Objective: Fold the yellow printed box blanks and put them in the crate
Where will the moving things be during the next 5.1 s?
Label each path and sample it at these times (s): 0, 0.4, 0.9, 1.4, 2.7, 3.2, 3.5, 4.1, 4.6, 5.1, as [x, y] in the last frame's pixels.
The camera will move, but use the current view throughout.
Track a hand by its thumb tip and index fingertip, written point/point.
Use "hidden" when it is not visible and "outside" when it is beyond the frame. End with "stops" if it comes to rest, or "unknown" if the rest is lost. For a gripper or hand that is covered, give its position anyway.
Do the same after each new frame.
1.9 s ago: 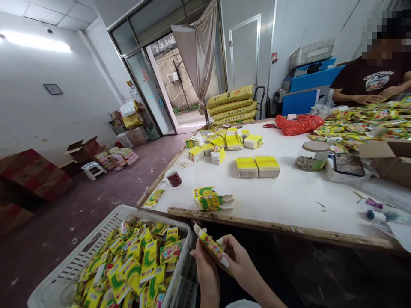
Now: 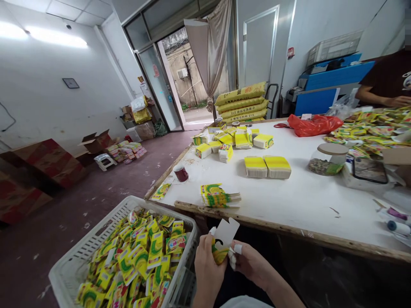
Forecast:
yellow printed box blank: [222, 243] [225, 245] [232, 249] [223, 252] hidden hidden hidden hidden hidden hidden
stack of flat yellow box blanks: [218, 196] [218, 196] [218, 196] [218, 196] [215, 195] [218, 196] [219, 196] [227, 225] [243, 253] [238, 253]
left hand: [222, 251]/[214, 233] [231, 256]/[219, 235] [232, 264]/[226, 242] [233, 264]/[224, 239] [175, 242]/[162, 240] unknown
right hand: [229, 244]/[231, 253] [232, 239]/[220, 235] [225, 239]/[221, 234] [225, 258]/[214, 236] [221, 194]/[220, 182] [234, 181]/[237, 187] unknown

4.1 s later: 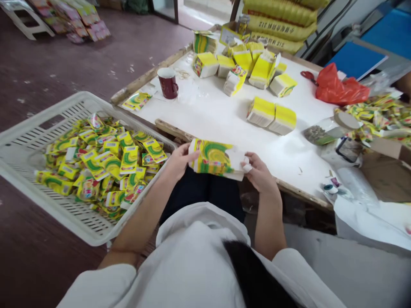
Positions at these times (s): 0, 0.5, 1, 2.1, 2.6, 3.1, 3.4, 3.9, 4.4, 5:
stack of flat yellow box blanks: [217, 159] [215, 180] [214, 180] [219, 217] stops
yellow printed box blank: hidden hidden hidden [216, 172] [189, 171] [185, 172] [193, 164] [203, 176] [210, 178] [203, 171]
left hand: [202, 151]/[200, 145] [204, 173]/[199, 164] [205, 178]/[202, 162] [204, 188]/[191, 153] [176, 161]/[190, 157] [164, 167]/[183, 163] [190, 163]/[194, 163] [201, 184]/[197, 162] [205, 184]/[206, 166] [197, 173]/[194, 163]
right hand: [242, 162]/[242, 155] [231, 182]/[230, 174] [220, 187]/[217, 181] [222, 184]/[227, 181] [207, 186]/[206, 179] [195, 186]/[193, 174] [207, 175]/[200, 171] [206, 178]/[208, 163] [212, 171]/[201, 171] [209, 174]/[209, 176]

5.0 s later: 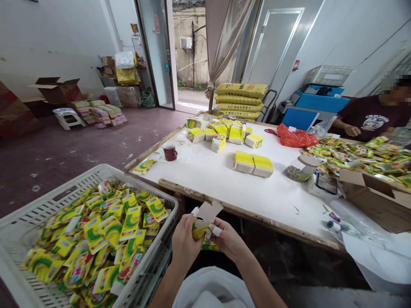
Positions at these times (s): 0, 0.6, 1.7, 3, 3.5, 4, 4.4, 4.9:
yellow printed box blank: [204, 222] [214, 233] [208, 226] [116, 210] stops
yellow printed box blank: hidden hidden hidden [198, 229] [194, 235] [204, 223] [210, 231] [212, 229]
left hand: [200, 227]/[196, 217] [207, 244]/[211, 225] [202, 234]/[196, 211] [191, 227]/[205, 217] [189, 224]/[191, 225] [192, 226]/[186, 212] [214, 248]/[205, 223] [206, 238]/[204, 225]

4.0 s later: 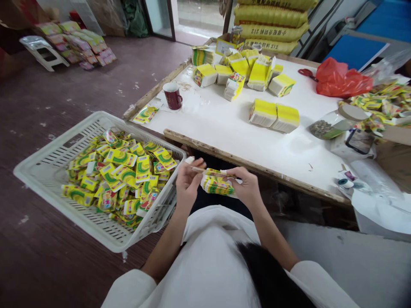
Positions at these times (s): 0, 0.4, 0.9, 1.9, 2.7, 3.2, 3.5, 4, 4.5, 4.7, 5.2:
yellow printed box blank: [212, 173] [217, 180] [219, 178] [214, 181] [210, 184] [211, 187] [208, 188] [211, 188] [212, 179] [213, 180] [146, 176]
left hand: [200, 175]/[193, 162] [220, 193]/[212, 173] [213, 185]/[212, 175] [213, 192]/[210, 174] [211, 197]/[208, 179] [211, 196]/[210, 181] [208, 201]/[206, 183] [210, 198]/[209, 181] [206, 179]/[198, 172] [210, 181]/[205, 175] [166, 170]/[152, 164]
right hand: [229, 176]/[224, 176] [220, 182]/[226, 163] [219, 177]/[221, 185] [211, 184]/[207, 173] [218, 191]/[207, 184] [218, 191]/[210, 183] [213, 194]/[209, 191] [216, 197]/[214, 193] [218, 187]/[220, 179] [219, 180]/[223, 169] [230, 186]/[231, 182]

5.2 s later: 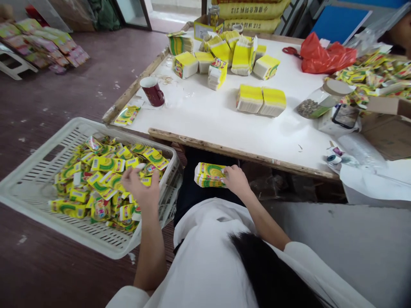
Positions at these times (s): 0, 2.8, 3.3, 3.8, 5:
yellow printed box blank: [134, 181] hidden hidden hidden [117, 181]
yellow printed box blank: hidden [202, 171] [211, 178] [203, 175] [204, 176]
left hand: [154, 172]/[139, 168] [204, 176]/[191, 161] [207, 183]/[202, 171] [206, 183]/[198, 167] [207, 186]/[202, 169]
right hand: [223, 179]/[224, 174] [213, 175]/[210, 172] [205, 171]/[203, 170] [207, 177]/[197, 162] [212, 180]/[205, 178]

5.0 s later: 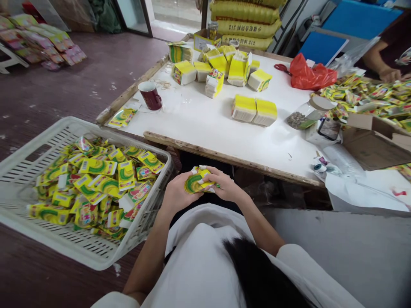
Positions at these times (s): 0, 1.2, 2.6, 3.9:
yellow printed box blank: [198, 181] [92, 165] stops
left hand: [201, 191]/[196, 174] [183, 175]/[169, 165] [199, 193]/[190, 167] [208, 195]/[199, 172]
right hand: [206, 186]/[199, 183] [215, 186]/[218, 179] [207, 179]/[198, 185] [200, 181]/[194, 173]

